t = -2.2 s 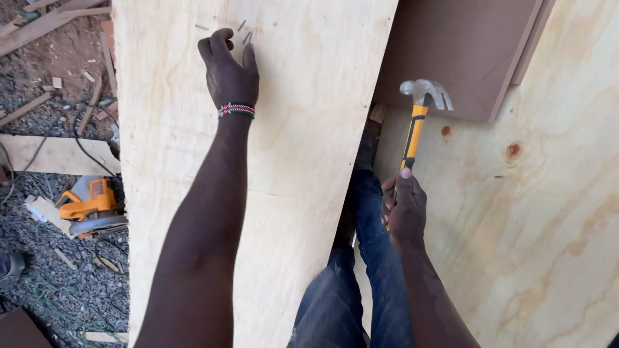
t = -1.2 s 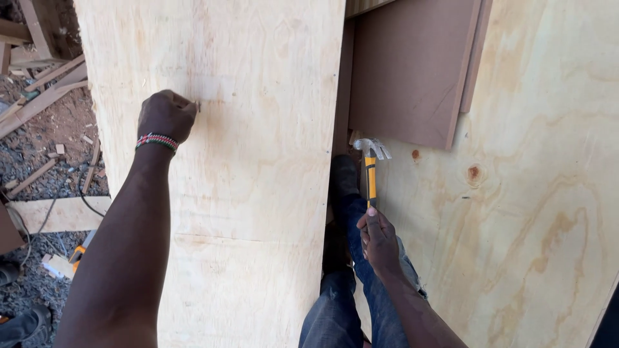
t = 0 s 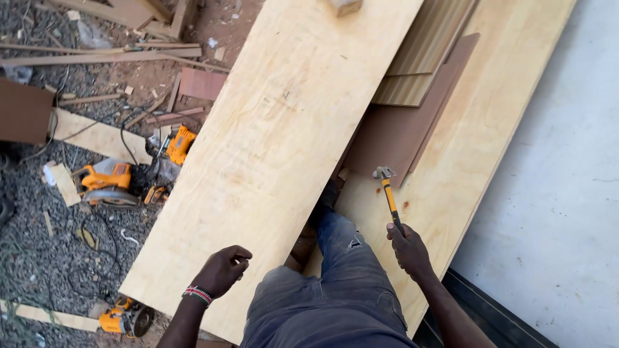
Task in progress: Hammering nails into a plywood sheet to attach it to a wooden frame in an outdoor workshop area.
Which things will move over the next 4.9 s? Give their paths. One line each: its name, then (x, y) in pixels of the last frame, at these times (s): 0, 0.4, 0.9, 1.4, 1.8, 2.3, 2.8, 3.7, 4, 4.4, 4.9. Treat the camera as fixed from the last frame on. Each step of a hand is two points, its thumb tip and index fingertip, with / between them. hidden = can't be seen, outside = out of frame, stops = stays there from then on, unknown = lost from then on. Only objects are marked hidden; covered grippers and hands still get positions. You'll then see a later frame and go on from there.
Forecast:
yellow-handled claw hammer: (391, 200) (346, 267) (273, 330) (274, 317) (299, 281) (290, 284) (300, 283) (292, 253) (294, 254) (308, 267) (295, 262)
small steel nail: hidden hidden hidden hidden (260, 284) (297, 226) (295, 233) (297, 231) (298, 231) (298, 229) hidden
left hand: (246, 263)/(250, 261) outside outside outside (259, 286)/(258, 285) (295, 224)/(298, 221) (294, 231)/(297, 231) (296, 230)/(298, 231) (295, 230)/(298, 231) (298, 237)/(289, 218) (298, 234)/(291, 217)
right hand: (389, 223)/(389, 239) (345, 291)/(345, 301) outside (268, 339)/outside (281, 296)/(277, 301) (273, 293)/(269, 301) (282, 297)/(275, 295) (283, 273)/(273, 278) (285, 273)/(275, 278) (297, 282)/(282, 282) (288, 279)/(279, 281)

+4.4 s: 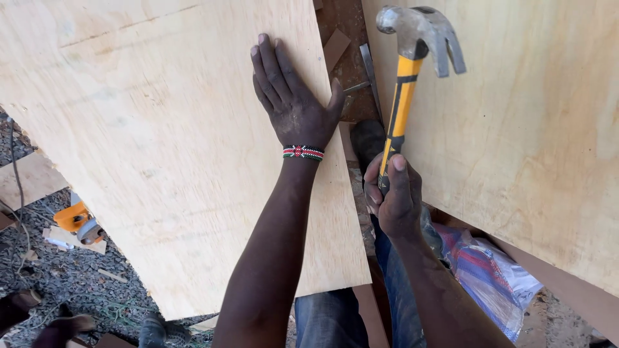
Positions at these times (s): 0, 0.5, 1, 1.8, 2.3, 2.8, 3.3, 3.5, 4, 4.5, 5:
yellow-handled claw hammer: (401, 106) (362, 122) (371, 95) (368, 70) outside outside outside outside (356, 54) (409, 219) (398, 225)
small steel nail: hidden hidden hidden hidden hidden hidden hidden hidden (202, 140) (312, 204) (364, 225)
left hand: (333, 74)/(277, 44) (328, 72)/(280, 42) (327, 72)/(283, 41) (330, 78)/(287, 42) outside outside outside outside (197, 151)/(195, 153) (307, 207)/(308, 198) (365, 223)/(366, 222)
right hand: (400, 158)/(368, 180) (374, 166)/(360, 183) (383, 143)/(374, 170) (362, 126)/(355, 152) outside/(278, 14) (279, 7)/(289, 30) (283, 10)/(293, 34) (289, 1)/(304, 24) (328, 112)/(337, 132) (374, 252)/(382, 264) (372, 261)/(378, 267)

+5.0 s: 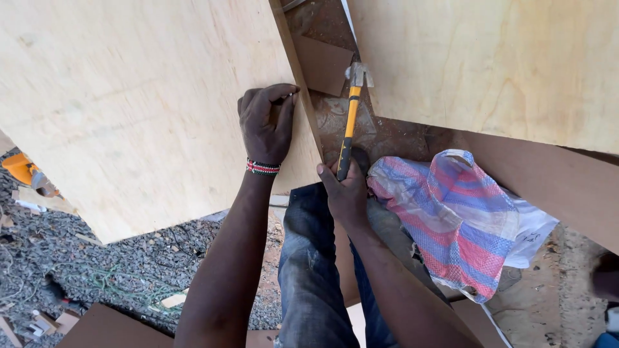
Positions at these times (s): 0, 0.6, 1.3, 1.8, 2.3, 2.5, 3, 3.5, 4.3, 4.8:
yellow-handled claw hammer: (351, 118) (373, 138) (328, 146) (364, 125) (344, 118) (339, 115) (382, 153) (337, 119) (366, 115) (391, 159)
left hand: (294, 92)/(294, 88) (285, 93)/(285, 87) (285, 96)/(287, 88) (312, 104)/(248, 78) (304, 99)/(247, 77) (306, 99)/(248, 77) (305, 93)/(249, 76) (304, 92)/(247, 74) (309, 93)/(249, 77) (149, 28)/(107, 5)
right hand: (322, 164)/(331, 173) (345, 172)/(343, 187) (338, 181)/(338, 205) (367, 165)/(353, 181) (348, 148)/(332, 174) (340, 162)/(335, 179) (373, 191)/(362, 194) (362, 151)/(367, 177) (370, 142)/(379, 167) (402, 185)/(402, 218)

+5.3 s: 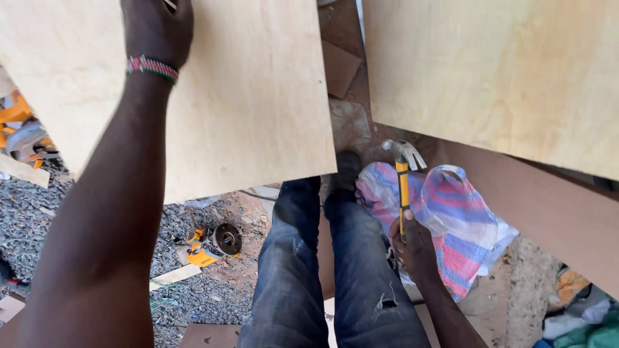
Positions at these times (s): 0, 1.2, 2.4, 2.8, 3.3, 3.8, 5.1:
yellow-handled claw hammer: (403, 186) (376, 188) (344, 181) (356, 172) (385, 205) (390, 216) outside
small steel nail: hidden (330, 138) hidden (345, 140) stops
right hand: (408, 211)/(392, 238) (382, 224)/(356, 238) (357, 222)/(354, 233) (361, 206)/(355, 226) (380, 228)/(367, 247) (382, 242)/(366, 258) (363, 51)/(355, 75)

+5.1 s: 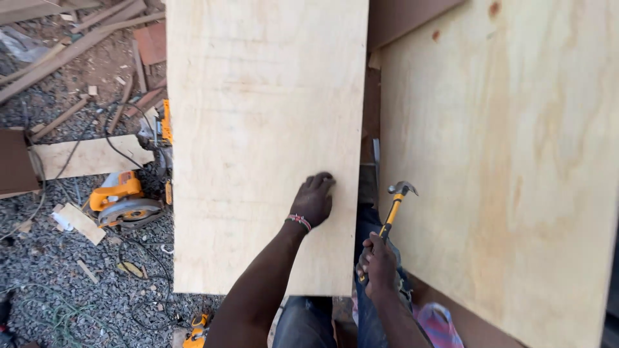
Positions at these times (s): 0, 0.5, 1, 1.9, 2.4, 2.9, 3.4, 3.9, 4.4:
yellow-handled claw hammer: (393, 214) (404, 160) (399, 152) (432, 198) (434, 233) (380, 228) (387, 221) (381, 229) (386, 218)
small steel nail: hidden hidden hidden (366, 162) (360, 188) (361, 189) (362, 189) (360, 190) hidden
left hand: (327, 197)/(333, 181) (220, 1)/outside unknown
right hand: (372, 234)/(366, 246) (382, 182)/(379, 192) (377, 174)/(375, 182) (395, 217)/(392, 221) (405, 259)/(400, 269) (381, 252)/(369, 271) (386, 249)/(372, 265) (384, 251)/(377, 265) (389, 240)/(382, 258)

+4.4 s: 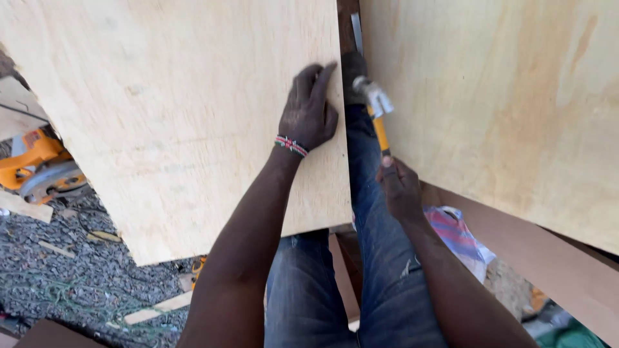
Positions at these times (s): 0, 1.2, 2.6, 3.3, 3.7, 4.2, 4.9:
yellow-handled claw hammer: (379, 129) (426, 53) outside outside outside hidden hidden
left hand: (328, 102)/(330, 63) (339, 98)/(323, 64) outside outside unknown
right hand: (387, 158)/(380, 182) (430, 95)/(428, 121) outside outside outside unknown

